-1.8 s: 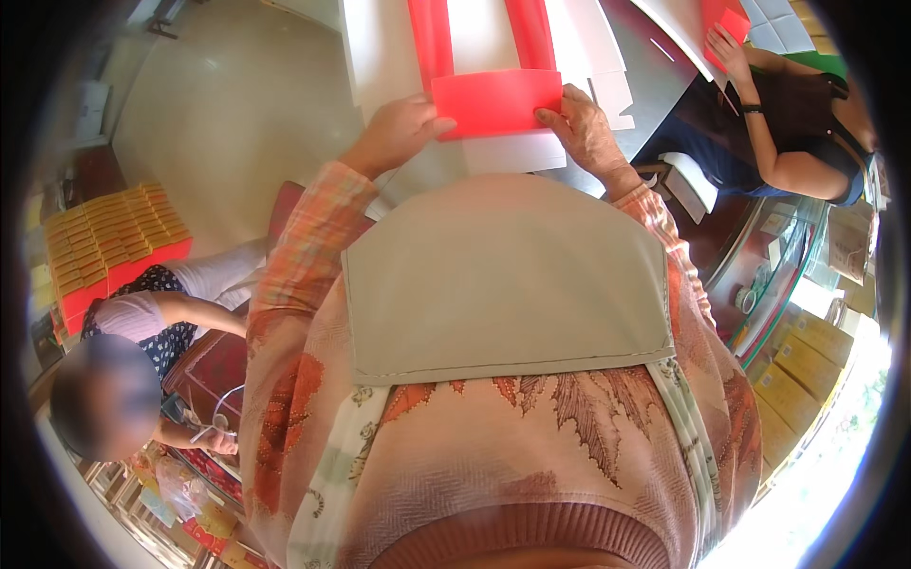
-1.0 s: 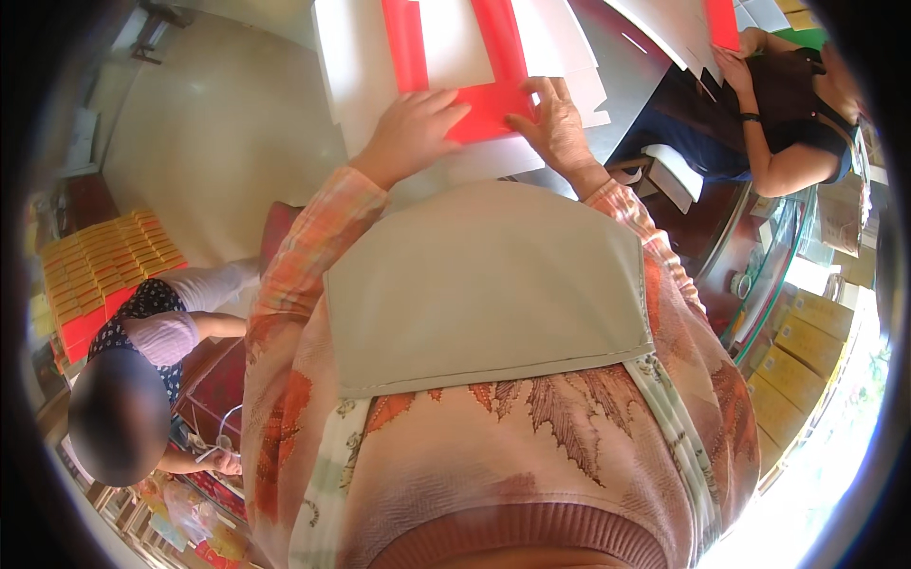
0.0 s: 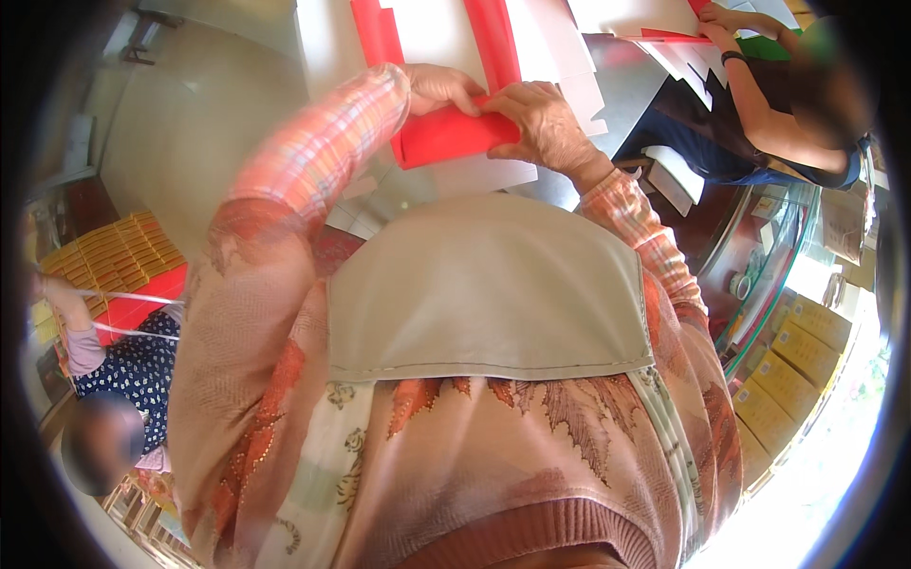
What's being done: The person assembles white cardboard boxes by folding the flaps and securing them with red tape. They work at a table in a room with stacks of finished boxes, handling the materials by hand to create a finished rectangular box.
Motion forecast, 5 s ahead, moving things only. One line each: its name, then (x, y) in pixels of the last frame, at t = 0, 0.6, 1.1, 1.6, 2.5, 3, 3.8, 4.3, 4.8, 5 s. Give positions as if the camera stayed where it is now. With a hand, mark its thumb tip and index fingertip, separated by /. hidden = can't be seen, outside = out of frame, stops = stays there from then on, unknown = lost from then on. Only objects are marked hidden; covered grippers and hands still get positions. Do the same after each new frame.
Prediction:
red cardboard box with white interior: (441, 57) (440, 46) (454, 60) (471, 67) (474, 74) (471, 69) (461, 64) (462, 71) (454, 71) (453, 66)
left hand: (485, 114)/(495, 114) (462, 120)/(450, 110) (448, 157)/(446, 142) (456, 155)/(459, 143) (447, 164)/(450, 129) (409, 134)/(449, 86) (421, 181)/(440, 142) (440, 174)/(445, 149) (442, 164)/(436, 158) (442, 165)/(439, 154)
right hand: (494, 148)/(487, 109) (494, 160)/(491, 138) (497, 147)/(497, 139) (500, 142)/(497, 143) (494, 170)/(493, 159) (485, 180)/(487, 163) (482, 165)/(478, 161) (484, 169)/(465, 151) (479, 166)/(467, 158) (477, 163)/(466, 157)

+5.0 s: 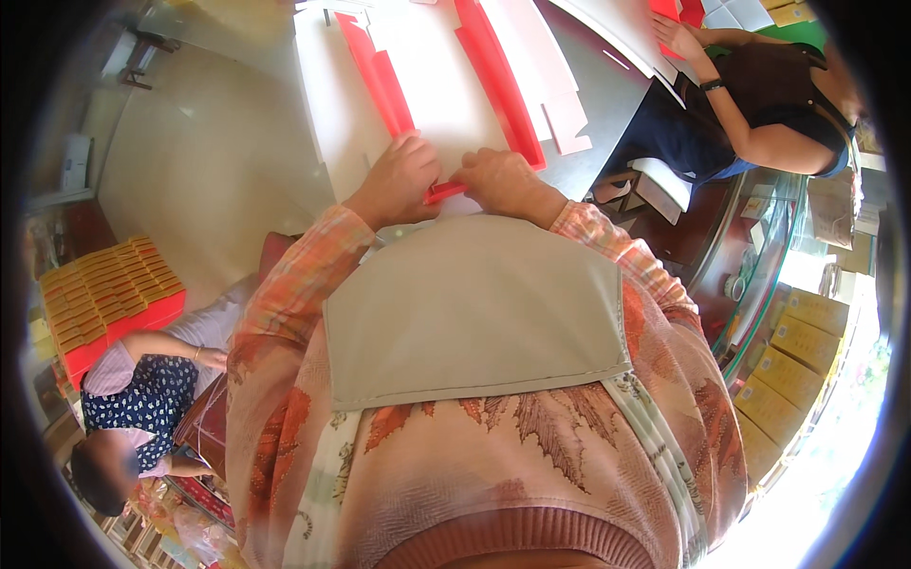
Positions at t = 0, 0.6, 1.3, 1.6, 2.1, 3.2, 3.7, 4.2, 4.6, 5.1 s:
red cardboard box with white interior: (441, 94) (445, 102) (396, 98) (405, 114) (423, 115) (449, 122) (447, 114) (465, 100) (462, 100) (457, 97)
left hand: (435, 193)/(431, 182) (431, 195)/(432, 178) (371, 196)/(368, 182) (397, 228)/(389, 219) (400, 222)/(392, 200) (419, 228)/(403, 197) (401, 203)/(400, 196) (418, 192)/(428, 186) (430, 189)/(429, 189) (421, 179)/(427, 164)
right hand: (469, 190)/(458, 184) (466, 194)/(447, 190) (455, 143)/(444, 135) (440, 170)/(435, 162) (496, 145)/(476, 120) (469, 220)/(433, 211) (466, 187)/(443, 184) (475, 176)/(455, 178) (465, 175)/(456, 178) (525, 116)/(514, 104)

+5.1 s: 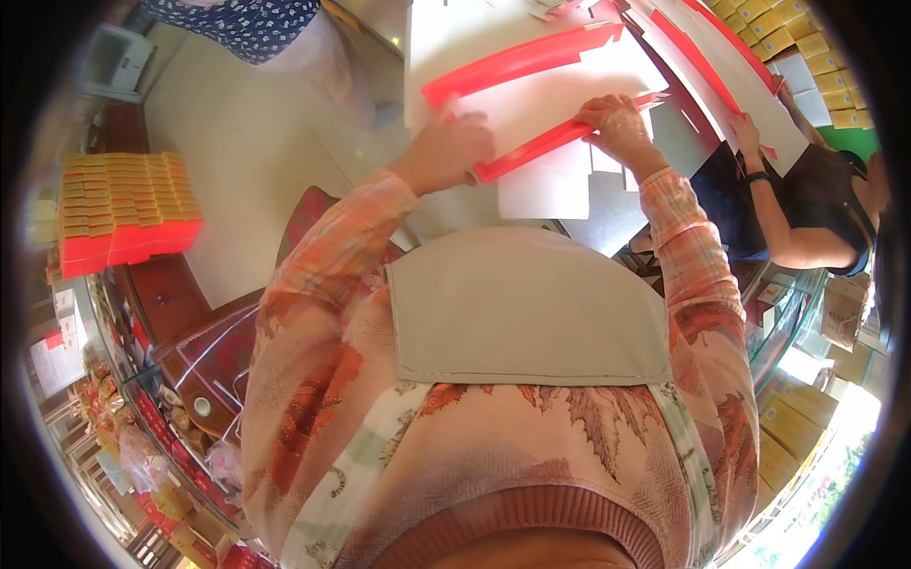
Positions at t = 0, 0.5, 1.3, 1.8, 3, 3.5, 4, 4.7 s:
red cardboard box with white interior: (530, 100) (539, 78) (514, 93) (506, 76) (496, 64) (496, 49) stops
left hand: (475, 165)/(486, 152) (429, 170)/(429, 153) (488, 171)/(503, 153) (469, 116)/(469, 106) (472, 115)/(462, 113) (477, 128)/(482, 115) (462, 179)/(484, 114) (472, 149)/(484, 117)
right hand: (585, 137)/(578, 122) (544, 127)/(543, 122) (604, 134)/(581, 113) (560, 101)/(567, 97) (543, 102)/(549, 97) (536, 111)/(532, 107) (541, 115)/(536, 112) (540, 120)/(531, 113)

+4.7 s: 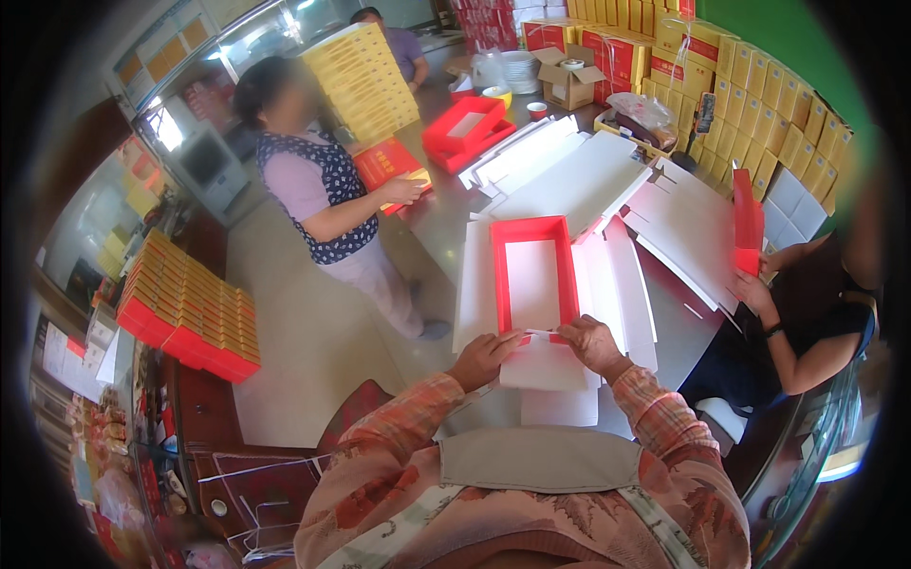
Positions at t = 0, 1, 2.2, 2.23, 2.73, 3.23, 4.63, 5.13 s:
left hand: (512, 364)/(522, 339) (511, 374)/(529, 359) (505, 355)/(506, 339) (506, 353)/(506, 336) (509, 340)/(501, 335) (516, 342)/(523, 317) (560, 319)/(567, 319) (525, 363)/(519, 357)
right hand: (567, 337)/(560, 333) (583, 375)/(568, 355) (563, 344)/(576, 341) (563, 343)/(576, 340) (566, 339)/(576, 329) (563, 349)/(567, 327) (560, 355)/(564, 328) (561, 352)/(565, 336)

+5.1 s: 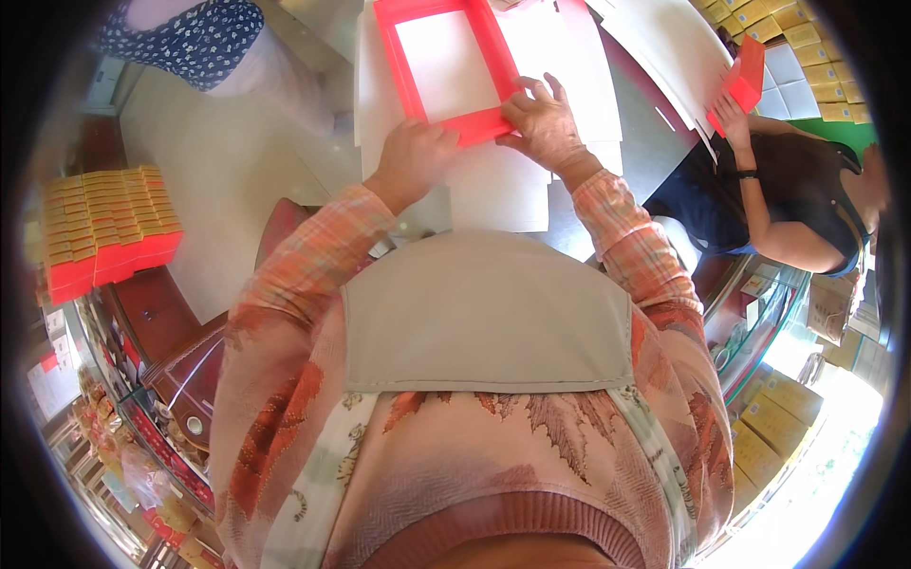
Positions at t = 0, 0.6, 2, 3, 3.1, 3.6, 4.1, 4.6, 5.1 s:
red cardboard box with white interior: (447, 65) (452, 81) (450, 88) (460, 125) (462, 123) (476, 123) (479, 124) (484, 125) (493, 121)
left hand: (456, 150)/(447, 143) (475, 164)/(467, 165) (449, 194)/(455, 182) (389, 161)/(400, 153) (400, 185)/(408, 173) (419, 193)/(424, 172) (403, 189)/(415, 164) (411, 187)/(411, 169) (415, 186)/(418, 168)
right hand: (502, 136)/(506, 116) (504, 154)/(501, 152) (499, 188)/(479, 175) (523, 179)/(514, 147) (521, 170)/(514, 141) (507, 175)/(505, 159) (457, 193)/(437, 174) (466, 192)/(421, 179) (462, 192)/(443, 170)

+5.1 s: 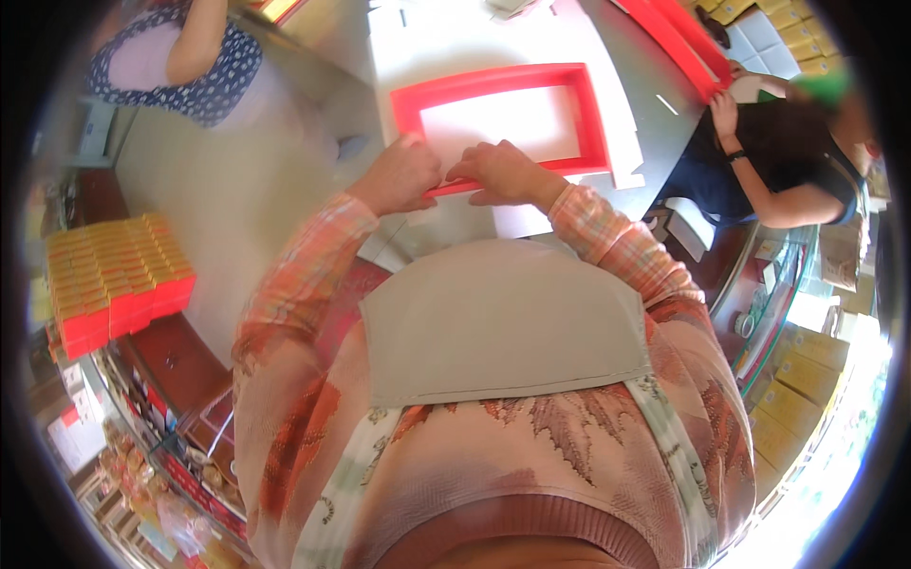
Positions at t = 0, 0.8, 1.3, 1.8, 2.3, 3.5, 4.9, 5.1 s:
red cardboard box with white interior: (498, 125) (492, 116) (494, 113) (498, 86) outside outside hidden hidden
flat white cardboard box blank: (491, 50) (491, 50) (491, 50) (491, 50) (491, 50) (491, 50) (494, 81) (489, 96)
left hand: (429, 201)/(429, 183) (407, 137)/(398, 117) (418, 140)/(403, 115) (388, 137)/(399, 128) outside/(303, 2) (376, 109)/(372, 107) (412, 97)/(400, 78) (421, 108)/(409, 91)
right hand: (477, 201)/(454, 182) (575, 93)/(571, 93) (571, 90)/(566, 79) (613, 57)/(579, 44) (533, 142)/(536, 109) (529, 117)/(531, 86) (444, 143)/(451, 134) (435, 164)/(445, 152)

